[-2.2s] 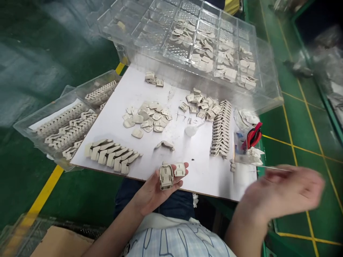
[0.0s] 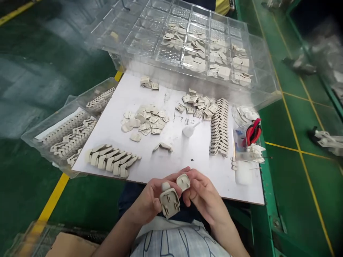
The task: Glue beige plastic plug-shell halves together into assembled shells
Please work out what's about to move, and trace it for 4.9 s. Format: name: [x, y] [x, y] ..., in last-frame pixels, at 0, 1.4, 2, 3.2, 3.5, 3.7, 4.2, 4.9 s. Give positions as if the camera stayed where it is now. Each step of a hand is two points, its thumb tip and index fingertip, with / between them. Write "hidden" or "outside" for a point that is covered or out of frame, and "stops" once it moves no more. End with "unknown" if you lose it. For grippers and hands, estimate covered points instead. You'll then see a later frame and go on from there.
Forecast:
beige seat-shaped plastic shell: [169, 201] [168, 176] [177, 179] [176, 181] [177, 185] stops
flat beige plastic cover plate: [183, 182] [168, 171] [176, 176] [176, 178] [177, 182] [177, 184] [177, 182] [177, 180]
left hand: [159, 202]/[181, 197] [171, 175]/[176, 173] [175, 177]/[176, 181] [172, 178]/[175, 187] [173, 182]/[177, 190] [171, 180]/[172, 195] [169, 176]/[171, 192] [170, 175]/[171, 193]
right hand: [196, 178]/[188, 185] [174, 183]/[170, 177] [178, 179]/[179, 181] [177, 180]/[178, 183] [179, 186]/[179, 187] [179, 189]/[179, 190] [177, 186]/[178, 189] [178, 183]/[180, 187]

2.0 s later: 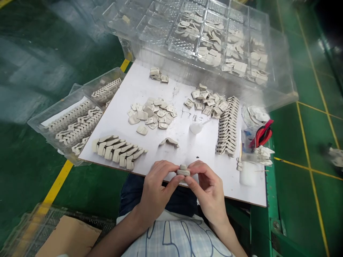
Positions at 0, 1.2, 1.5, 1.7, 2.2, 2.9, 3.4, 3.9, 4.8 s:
beige seat-shaped plastic shell: [183, 174] [183, 176] [184, 180] [183, 182] [182, 180] [183, 180] [182, 179] [181, 181] [157, 166]
flat beige plastic cover plate: [183, 172] [183, 174] [184, 177] [185, 180] [183, 177] [184, 176] [182, 175] hidden hidden
left hand: [182, 173]/[182, 176] [179, 174]/[181, 183] [181, 177]/[184, 186] [179, 175]/[178, 190] [176, 171]/[177, 187] [178, 170]/[178, 188] [179, 174]/[179, 185] [178, 172]/[175, 186] [155, 167]/[166, 160]
right hand: [185, 175]/[185, 177] [184, 176]/[185, 179] [186, 181]/[186, 183] [185, 184]/[186, 186] [184, 182]/[184, 185] [186, 179]/[186, 182] [184, 177]/[185, 182] [190, 174]/[183, 179] [187, 156]/[183, 156]

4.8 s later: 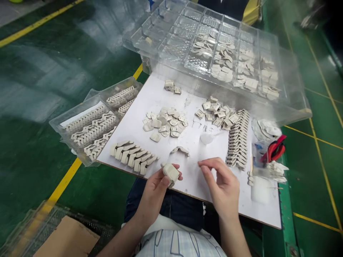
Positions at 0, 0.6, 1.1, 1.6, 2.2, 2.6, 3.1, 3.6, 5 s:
white glue bottle with nozzle: [207, 138] [207, 138] [207, 138] [207, 138] [237, 148] [231, 155] [218, 166] [217, 166] [206, 137]
beige seat-shaped plastic shell: [170, 173] [168, 171] [163, 171] [176, 185] [174, 173] stops
square slotted beige plastic base piece: hidden [211, 108] [251, 106] [194, 183] [188, 170] stops
left hand: [170, 174]/[179, 168] [167, 172]/[174, 166] [157, 169]/[171, 167] [166, 177]/[182, 180] [168, 165]/[181, 166] stops
right hand: [200, 165]/[196, 165] [212, 110]/[210, 109] [227, 123]/[236, 103] [201, 190]/[183, 190] [230, 142]/[227, 144] [240, 145]/[230, 159] [215, 154]/[219, 174] [212, 153]/[215, 171] [226, 145]/[231, 141]

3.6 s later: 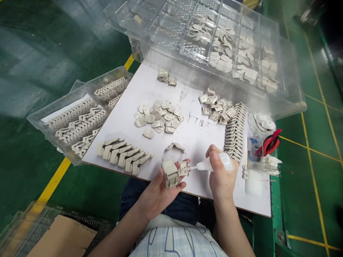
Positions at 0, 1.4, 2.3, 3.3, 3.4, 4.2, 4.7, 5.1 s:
white glue bottle with nozzle: [214, 163] [203, 133] stops
beige seat-shaped plastic shell: [170, 173] [170, 174] [186, 170] [186, 170] [185, 169] [194, 192] [180, 169] [183, 170]
square slotted beige plastic base piece: [183, 168] [184, 169] [198, 170] [198, 170] [197, 170] [210, 184] [211, 177] [194, 175]
thin applicator stick: [267, 181] hidden [293, 185] [261, 175] [292, 180] [272, 182] stops
left hand: [163, 164]/[179, 165] [164, 164]/[177, 164] [178, 160]/[192, 161] [179, 159]/[192, 161] [178, 159]/[191, 160] [186, 191]/[205, 189] [179, 172]/[183, 162] [185, 174]/[186, 162]
right hand: [210, 151]/[213, 169] [223, 141]/[229, 137] [329, 183]/[303, 193] [297, 172]/[279, 181] [334, 184]/[312, 192] [235, 179]/[221, 181] [207, 185]/[206, 169] [189, 183]/[196, 170]

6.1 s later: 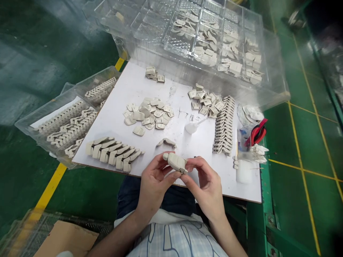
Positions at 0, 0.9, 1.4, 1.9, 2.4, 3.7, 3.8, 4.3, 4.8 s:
beige seat-shaped plastic shell: [176, 162] [185, 159] [181, 167] [183, 165] [177, 172] [172, 173] [162, 171] [138, 163] [137, 164]
square slotted beige plastic base piece: [183, 170] [186, 172] [182, 181] [180, 178] [171, 185] [167, 178] [156, 175] [132, 169] [134, 169]
left hand: [181, 169]/[173, 156] [175, 175]/[187, 171] [174, 181]/[187, 179] [174, 174]/[182, 176] [171, 179]/[177, 179] [160, 186]/[161, 177] [137, 188]/[140, 181] [114, 190]/[121, 185] [114, 189]/[121, 185]
right hand: [179, 174]/[182, 164] [187, 172]/[184, 165] [185, 178]/[183, 171] [181, 178]/[182, 167] [172, 186]/[178, 171] [181, 173]/[175, 170] [171, 170]/[162, 168] [147, 160]/[140, 155] [146, 160]/[143, 157]

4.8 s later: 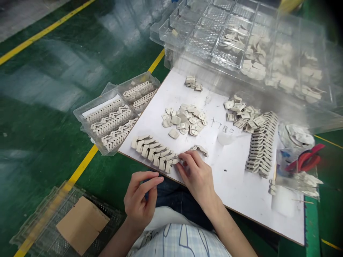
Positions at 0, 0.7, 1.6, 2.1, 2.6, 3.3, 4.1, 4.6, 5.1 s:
white glue bottle with nozzle: [226, 138] [226, 138] [226, 138] [226, 138] [247, 153] [249, 176] [245, 175] [249, 178] [250, 183]
beige seat-shaped plastic shell: [200, 149] [205, 160] [204, 182] [205, 187] [204, 179] [205, 176] stops
left hand: [152, 181]/[162, 179] [178, 193]/[190, 194] [211, 194]/[202, 196] [211, 194]/[211, 184] [206, 177]/[209, 172] [205, 174]/[210, 170] stops
right hand: [180, 161]/[177, 157] [213, 162]/[209, 160] [214, 190]/[211, 182] [219, 178]/[211, 174] [248, 152]/[244, 149] [258, 164]/[247, 181] [251, 163]/[241, 181] [255, 165]/[246, 184] [253, 169]/[248, 189]

